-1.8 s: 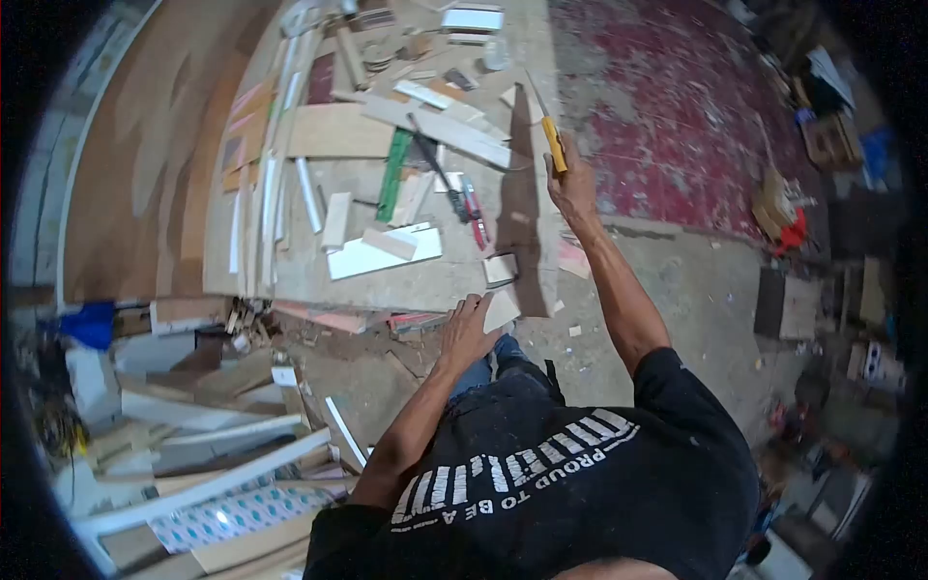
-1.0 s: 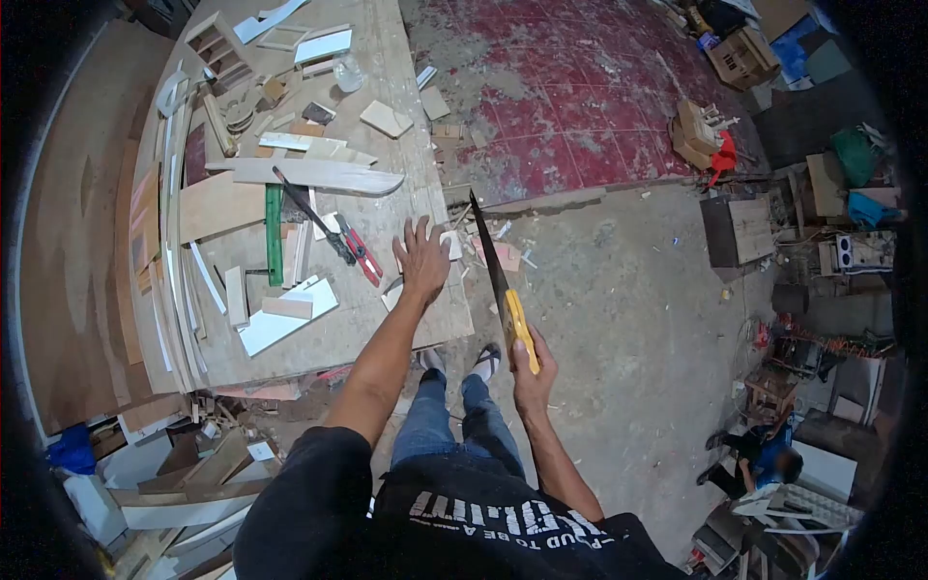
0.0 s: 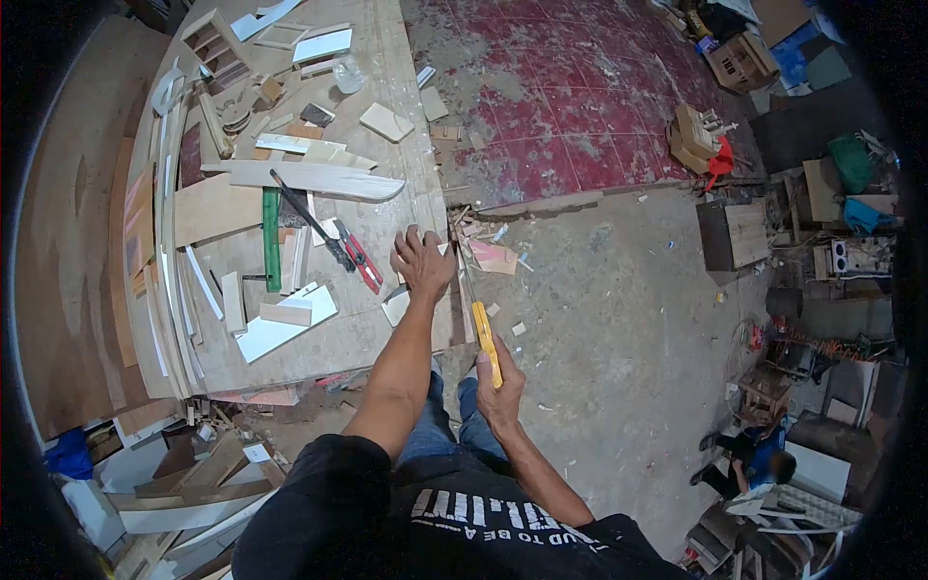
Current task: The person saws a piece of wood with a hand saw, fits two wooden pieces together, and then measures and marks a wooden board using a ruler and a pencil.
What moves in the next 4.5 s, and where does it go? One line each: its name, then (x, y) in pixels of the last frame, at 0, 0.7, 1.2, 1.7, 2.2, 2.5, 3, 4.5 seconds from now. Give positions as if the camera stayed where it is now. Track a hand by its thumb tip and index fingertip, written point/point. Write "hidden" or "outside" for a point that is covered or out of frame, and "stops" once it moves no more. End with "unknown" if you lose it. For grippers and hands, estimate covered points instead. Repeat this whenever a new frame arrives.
hand saw with yellow handle: (474, 299) (474, 309) (473, 289) (470, 267) (498, 266) (472, 280) (468, 288) (475, 329)
right hand: (484, 353)/(494, 332) (484, 361)/(491, 342) (484, 339)/(491, 321) (485, 313)/(494, 298) (517, 317)/(523, 300) (488, 326)/(494, 309) (478, 337)/(488, 318) (485, 382)/(491, 361)

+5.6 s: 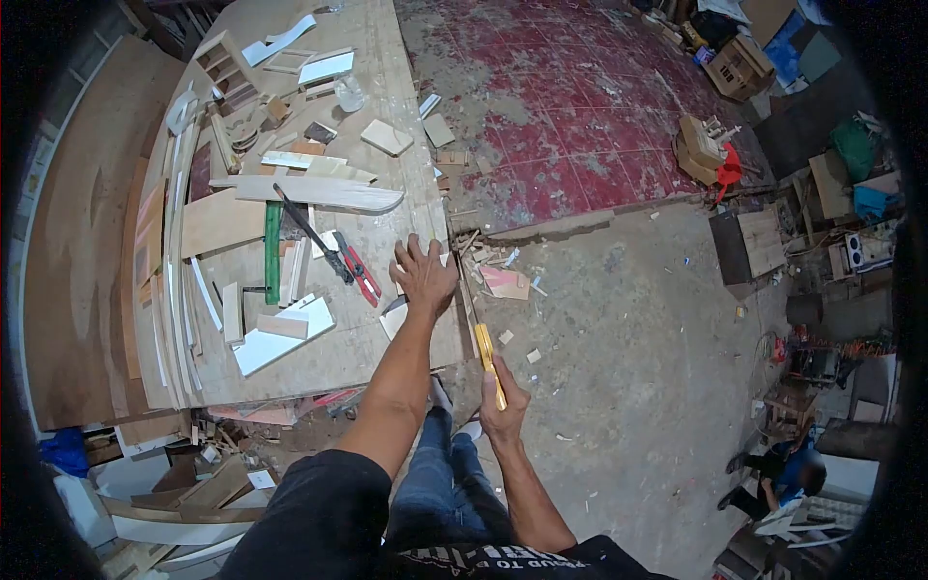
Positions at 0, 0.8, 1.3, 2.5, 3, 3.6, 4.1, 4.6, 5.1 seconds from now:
hand saw with yellow handle: (477, 320) (468, 304) (463, 285) (471, 243) (465, 281) (463, 290) (459, 284) (457, 270) (450, 259)
right hand: (488, 374)/(496, 351) (474, 352)/(484, 329) (469, 333)/(480, 313) (483, 289)/(497, 271) (474, 334)/(488, 309) (466, 343)/(480, 315) (461, 329)/(474, 303) (466, 316)/(476, 292) (452, 299)/(462, 279)

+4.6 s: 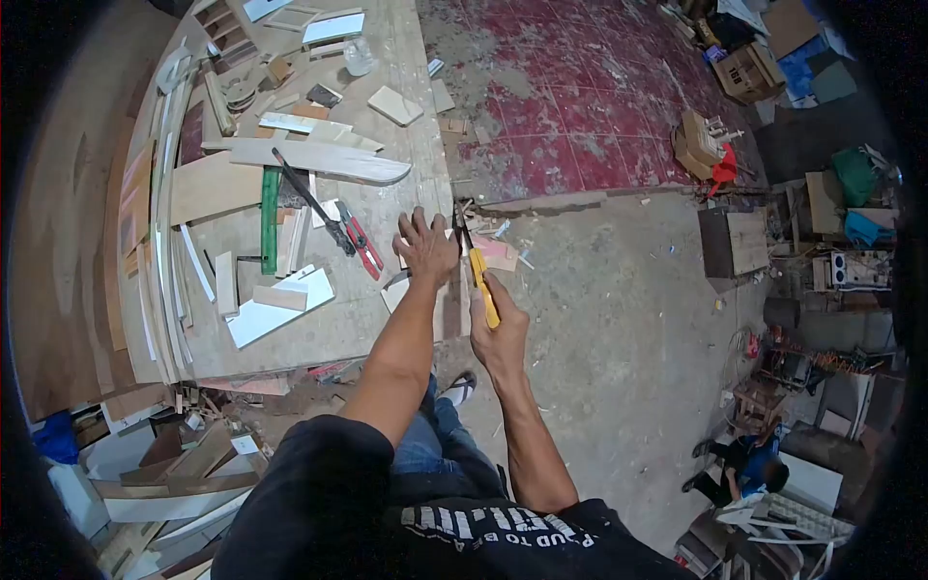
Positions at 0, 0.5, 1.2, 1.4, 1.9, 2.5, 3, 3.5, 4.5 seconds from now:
hand saw with yellow handle: (474, 257) (467, 244) (472, 244) (482, 265) (468, 237) (468, 236) (473, 251) stops
right hand: (481, 303)/(490, 279) (467, 285)/(476, 264) (467, 278)/(480, 256) (483, 317)/(493, 292) (463, 273)/(474, 254) (468, 267)/(476, 249) (467, 296)/(484, 270) (478, 298)/(491, 275) (476, 299)/(492, 270)

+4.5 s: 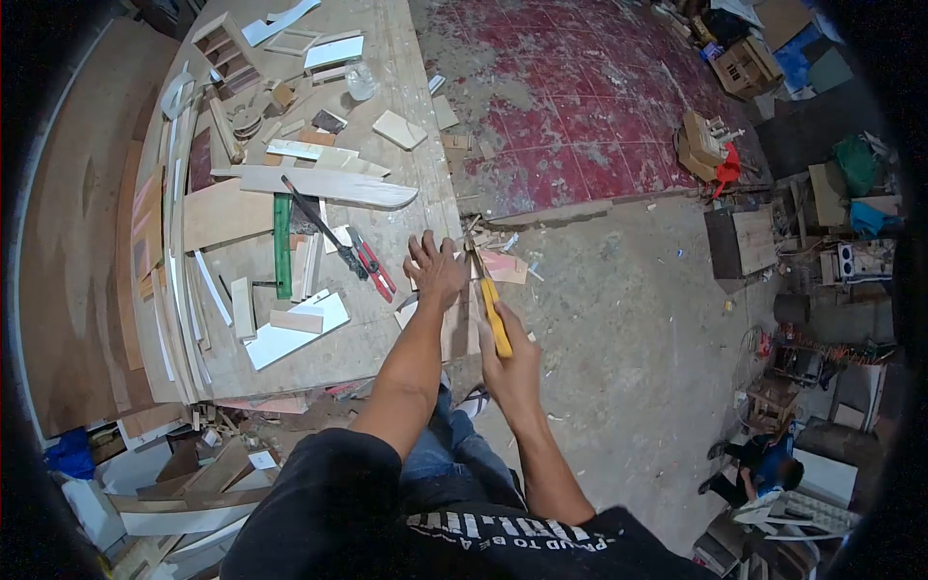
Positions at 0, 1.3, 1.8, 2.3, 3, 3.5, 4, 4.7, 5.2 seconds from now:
hand saw with yellow handle: (484, 281) (472, 252) (480, 270) (482, 278) (484, 278) (472, 255) (478, 269) (474, 265) (484, 291)
right hand: (484, 325)/(499, 296) (471, 282)/(481, 262) (479, 313)/(491, 291) (486, 316)/(498, 295) (490, 316)/(500, 296) (472, 280)/(484, 264) (479, 300)/(492, 277) (474, 296)/(485, 276) (489, 332)/(501, 310)

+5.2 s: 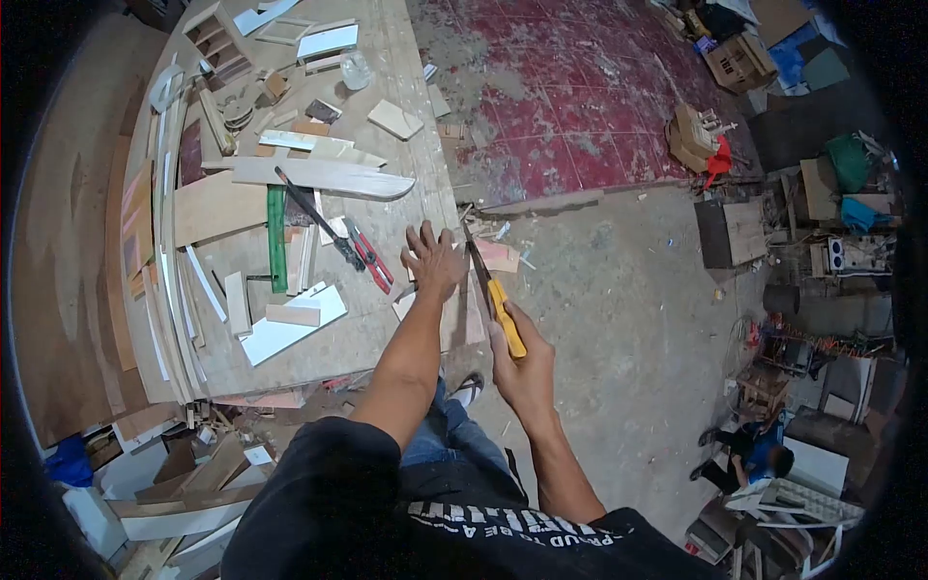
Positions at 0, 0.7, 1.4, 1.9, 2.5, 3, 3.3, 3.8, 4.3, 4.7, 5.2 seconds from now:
hand saw with yellow handle: (489, 283) (483, 261) (480, 254) (487, 276) (471, 252) (481, 266) (473, 251) (477, 250) (472, 247) (475, 248) (485, 262)
right hand: (494, 324)/(505, 301) (489, 291)/(501, 274) (482, 287)/(494, 267) (490, 307)/(501, 287) (472, 277)/(483, 261) (487, 297)/(498, 278) (477, 278)/(484, 264) (477, 271)/(489, 250) (474, 271)/(484, 255) (474, 267)/(486, 250) (489, 285)/(497, 272)

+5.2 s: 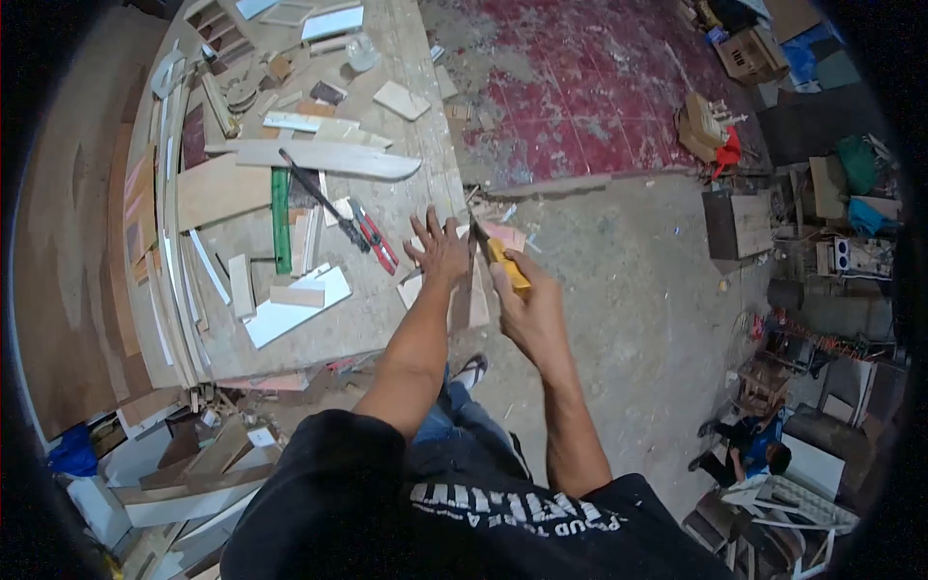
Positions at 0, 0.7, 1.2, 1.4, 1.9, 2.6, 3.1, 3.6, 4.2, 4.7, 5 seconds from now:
hand saw with yellow handle: (492, 245) (490, 249) (494, 259) (490, 245) (498, 265) (497, 273) (480, 242) (488, 242) (491, 259) (483, 238) (485, 241)
right hand: (495, 269)/(504, 255) (494, 274)/(503, 256) (501, 293)/(510, 273) (497, 272)/(506, 253) (504, 306)/(511, 285) (500, 308)/(509, 287) (484, 267)/(490, 254) (493, 280)/(499, 268) (494, 291)/(502, 277) (483, 258)/(492, 244) (488, 270)/(494, 260)

